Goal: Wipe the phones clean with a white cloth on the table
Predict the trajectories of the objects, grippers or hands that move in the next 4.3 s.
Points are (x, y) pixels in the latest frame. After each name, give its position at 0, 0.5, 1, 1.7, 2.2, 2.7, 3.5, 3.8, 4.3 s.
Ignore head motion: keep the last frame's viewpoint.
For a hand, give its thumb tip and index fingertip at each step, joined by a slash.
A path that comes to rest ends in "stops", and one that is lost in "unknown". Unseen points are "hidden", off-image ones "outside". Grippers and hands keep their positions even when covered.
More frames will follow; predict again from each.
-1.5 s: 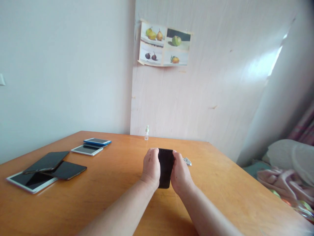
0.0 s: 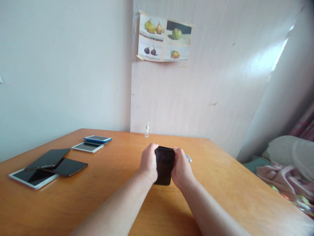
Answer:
black smartphone: (164, 166) (163, 167) (162, 165) (161, 167) (162, 162) (172, 156) (169, 162) (168, 164) (166, 166)
black phone case: (164, 166) (164, 165) (163, 164) (154, 159) (153, 156) (152, 153) (143, 157) (136, 153) (136, 153)
right hand: (174, 149)/(168, 152) (175, 147)/(172, 153) (171, 152)/(170, 146) (168, 155)/(167, 151) (171, 152)/(167, 154) (182, 148)/(180, 150) (176, 151)/(175, 153) (175, 152)/(174, 155) (173, 154)/(173, 156)

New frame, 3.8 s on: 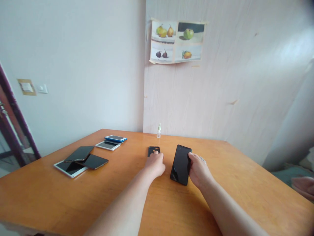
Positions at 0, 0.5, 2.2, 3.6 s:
black smartphone: (181, 165) (179, 167) (176, 164) (174, 169)
small white cloth: (204, 161) (204, 161) (198, 159) (175, 158)
left hand: (164, 167)/(164, 162) (178, 158)/(174, 157) (175, 174)/(174, 165) (177, 159)/(177, 161)
right hand: (188, 153)/(187, 156) (186, 155)/(186, 157) (199, 157)/(198, 154) (180, 158)/(177, 158)

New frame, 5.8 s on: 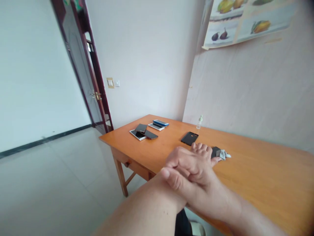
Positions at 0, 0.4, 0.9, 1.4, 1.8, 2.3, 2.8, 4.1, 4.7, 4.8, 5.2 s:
right hand: (167, 173)/(171, 180) (153, 206)/(170, 212) (151, 217)/(160, 209) (156, 218)/(158, 212) (166, 226)/(180, 230) outside/(136, 192) (197, 175)/(190, 165) (172, 189)/(160, 175) (173, 195)/(161, 182) (173, 200)/(158, 187) (186, 177)/(174, 169)

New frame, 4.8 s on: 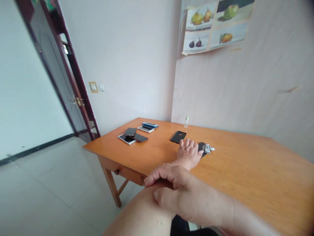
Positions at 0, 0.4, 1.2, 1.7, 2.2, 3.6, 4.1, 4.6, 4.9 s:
left hand: (203, 152)/(197, 147) (202, 153)/(198, 148) (203, 152)/(197, 148) (200, 151)/(196, 149) (199, 151)/(195, 149) (200, 157)/(195, 145) (197, 156)/(196, 148) (194, 155)/(191, 144) (194, 157)/(192, 142)
right hand: (162, 197)/(148, 187) (175, 174)/(164, 168) (154, 176)/(146, 175) (179, 157)/(175, 159) (178, 159)/(173, 160) (208, 148)/(205, 146) (201, 155)/(193, 149) (195, 153)/(190, 149) (201, 148)/(199, 147)

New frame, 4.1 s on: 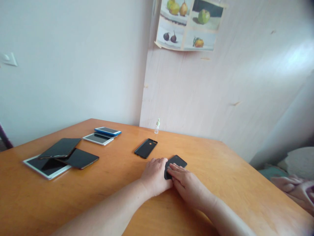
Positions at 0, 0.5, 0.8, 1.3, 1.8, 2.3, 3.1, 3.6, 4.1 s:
left hand: (171, 179)/(169, 167) (167, 178)/(163, 162) (167, 180)/(165, 158) (167, 180)/(164, 157) (167, 178)/(162, 153) (168, 178)/(164, 156) (168, 182)/(166, 166) stops
right hand: (176, 178)/(166, 169) (170, 180)/(162, 171) (175, 168)/(171, 163) (172, 167)/(169, 161) (167, 174)/(159, 166) (169, 179)/(162, 170) (181, 173)/(178, 169) (178, 178)/(174, 173) (174, 184)/(167, 176)

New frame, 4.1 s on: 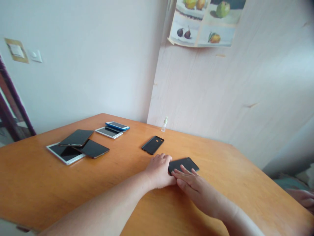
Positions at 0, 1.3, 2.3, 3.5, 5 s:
right hand: (180, 181)/(173, 173) (187, 173)/(183, 166) (181, 176)/(175, 167) (184, 165)/(182, 159) (180, 169)/(177, 162)

